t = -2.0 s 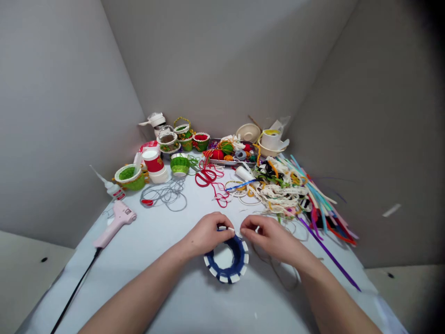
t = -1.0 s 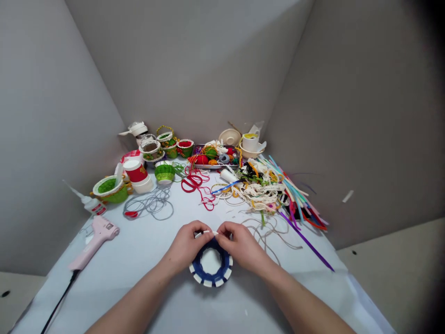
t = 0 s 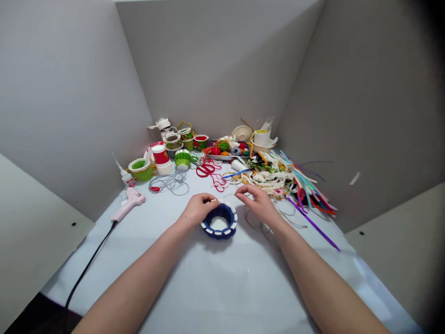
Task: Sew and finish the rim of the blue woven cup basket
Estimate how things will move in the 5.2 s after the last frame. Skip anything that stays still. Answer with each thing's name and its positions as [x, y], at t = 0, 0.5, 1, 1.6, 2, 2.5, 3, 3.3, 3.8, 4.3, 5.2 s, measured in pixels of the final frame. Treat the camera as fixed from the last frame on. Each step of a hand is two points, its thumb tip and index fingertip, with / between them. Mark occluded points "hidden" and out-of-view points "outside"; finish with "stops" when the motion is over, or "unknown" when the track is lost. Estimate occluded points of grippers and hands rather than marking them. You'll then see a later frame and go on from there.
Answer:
grey-beige sewing thread: [266, 228] [266, 229] [266, 233] [267, 235] [267, 235] [266, 235] [267, 237] [266, 238] [267, 238] [267, 234] [270, 229]
left hand: [221, 201]/[219, 204] [222, 204]/[219, 204] [218, 200]/[220, 205] [222, 205]/[220, 205] [222, 205]/[220, 206] [220, 204]/[219, 206] [220, 204]/[219, 207] [220, 204]/[219, 207] [220, 204]/[218, 206] [214, 200]/[214, 202] [213, 195]/[213, 201]
right hand: [239, 194]/[237, 195] [235, 199]/[234, 202] [236, 200]/[235, 203] [238, 204]/[236, 206] [236, 206]/[234, 209] [237, 207]/[238, 210] [236, 209]/[234, 208] [240, 209]/[239, 212] [239, 211]/[238, 216] [236, 208]/[234, 212] [232, 203]/[234, 211]

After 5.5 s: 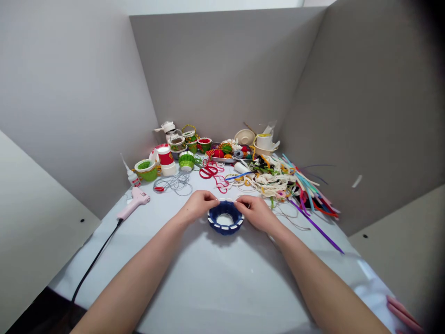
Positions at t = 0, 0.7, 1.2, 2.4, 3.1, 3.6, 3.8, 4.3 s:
grey-beige sewing thread: [274, 228] [274, 230] [268, 231] [266, 233] stops
right hand: [236, 204]/[237, 212] [236, 203]/[236, 212] [231, 198]/[227, 196] [228, 201]/[225, 203] [228, 204]/[227, 206] stops

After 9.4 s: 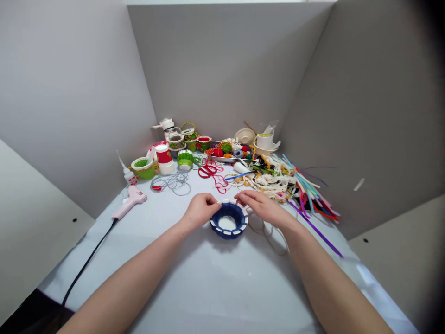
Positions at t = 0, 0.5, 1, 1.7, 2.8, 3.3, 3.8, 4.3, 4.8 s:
left hand: [220, 206]/[218, 209] [214, 205]/[212, 209] [222, 200]/[221, 202] [224, 206]/[224, 208] [220, 204]/[219, 204] [218, 205]/[218, 204] [229, 207]/[227, 208] [226, 203]/[224, 206] [225, 204]/[222, 206]
right hand: [240, 196]/[235, 201] [237, 204]/[238, 209] [237, 205]/[238, 210] [235, 203]/[236, 211] [242, 207]/[239, 211] [239, 210]/[237, 216] [235, 209]/[236, 216] [241, 206]/[240, 209] [243, 209]/[241, 213]

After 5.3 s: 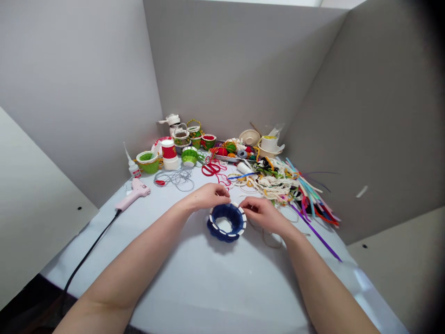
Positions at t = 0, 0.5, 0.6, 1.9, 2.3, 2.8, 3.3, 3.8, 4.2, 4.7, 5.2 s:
grey-beige sewing thread: [270, 235] [266, 227] [266, 227] [269, 225] [269, 223] [270, 221] [275, 221] [277, 221] stops
right hand: [242, 210]/[239, 213] [245, 205]/[243, 206] [246, 204]/[245, 206] [239, 210]/[237, 213] [245, 204]/[243, 206] [245, 208]/[241, 211] [242, 210]/[238, 213] [239, 209]/[236, 212] [243, 207]/[242, 210] [241, 208]/[239, 211] [244, 206]/[242, 210]

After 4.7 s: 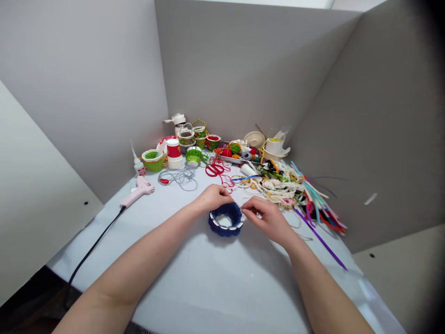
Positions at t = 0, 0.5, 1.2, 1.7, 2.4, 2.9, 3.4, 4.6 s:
grey-beige sewing thread: [284, 224] [284, 223] [289, 225] [283, 222] [282, 223] [284, 224] [285, 224] [244, 204]

